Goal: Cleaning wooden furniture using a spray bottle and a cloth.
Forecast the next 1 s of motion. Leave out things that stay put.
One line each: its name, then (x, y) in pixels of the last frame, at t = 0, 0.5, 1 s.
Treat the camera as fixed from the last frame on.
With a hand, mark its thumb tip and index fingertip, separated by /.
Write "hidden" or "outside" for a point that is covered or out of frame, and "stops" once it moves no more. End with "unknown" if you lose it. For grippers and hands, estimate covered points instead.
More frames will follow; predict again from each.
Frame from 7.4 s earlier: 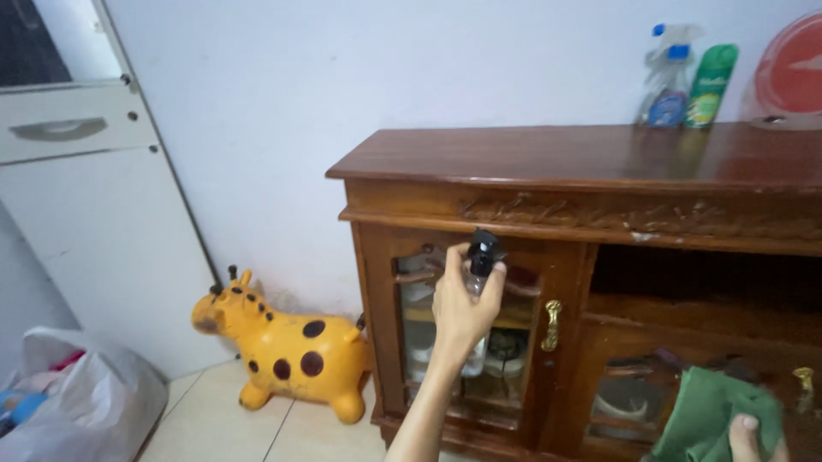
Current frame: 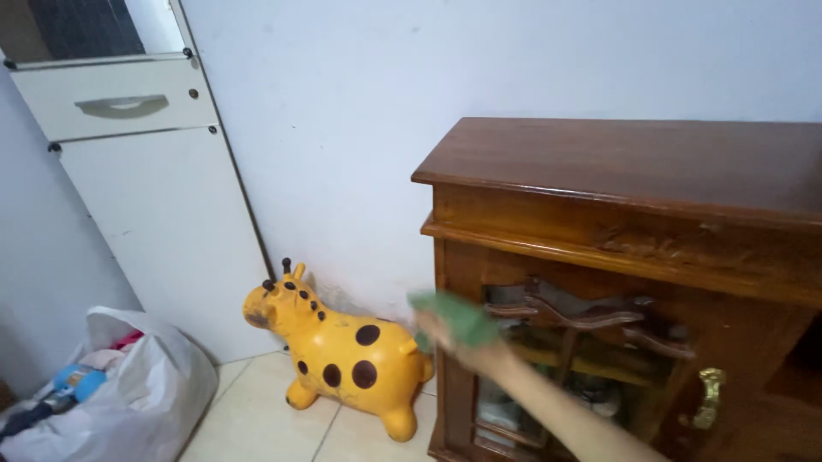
green cleaning cloth: (456, 318) (475, 287) outside
right hand: (420, 325)/(412, 310) (455, 291)/(429, 279) outside

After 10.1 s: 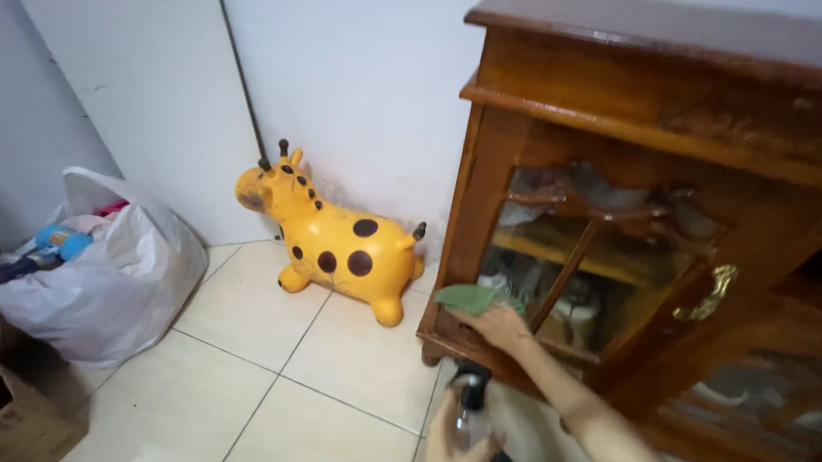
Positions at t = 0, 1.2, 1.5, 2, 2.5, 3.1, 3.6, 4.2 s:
clear spray bottle with black nozzle: (470, 421) (446, 313) (445, 316) (445, 325) (430, 320) (430, 324) (416, 397) outside
green cleaning cloth: (475, 300) (523, 357) (498, 357) (557, 391) (652, 379) (521, 399) (543, 415) (606, 429)
left hand: (491, 429)/(463, 383) (462, 317)/(456, 273) (461, 317)/(454, 277) (459, 318)/(445, 275) (449, 318)/(437, 281) (447, 326)/(435, 289) (442, 396)/(415, 346) (514, 437)/(509, 428)
right hand: (474, 312)/(443, 304) (513, 377)/(493, 352) (506, 388)/(480, 364) (548, 416)/(533, 391) (650, 403)/(631, 374) (519, 429)/(499, 400) (542, 445)/(527, 424) (611, 439)/(603, 406)

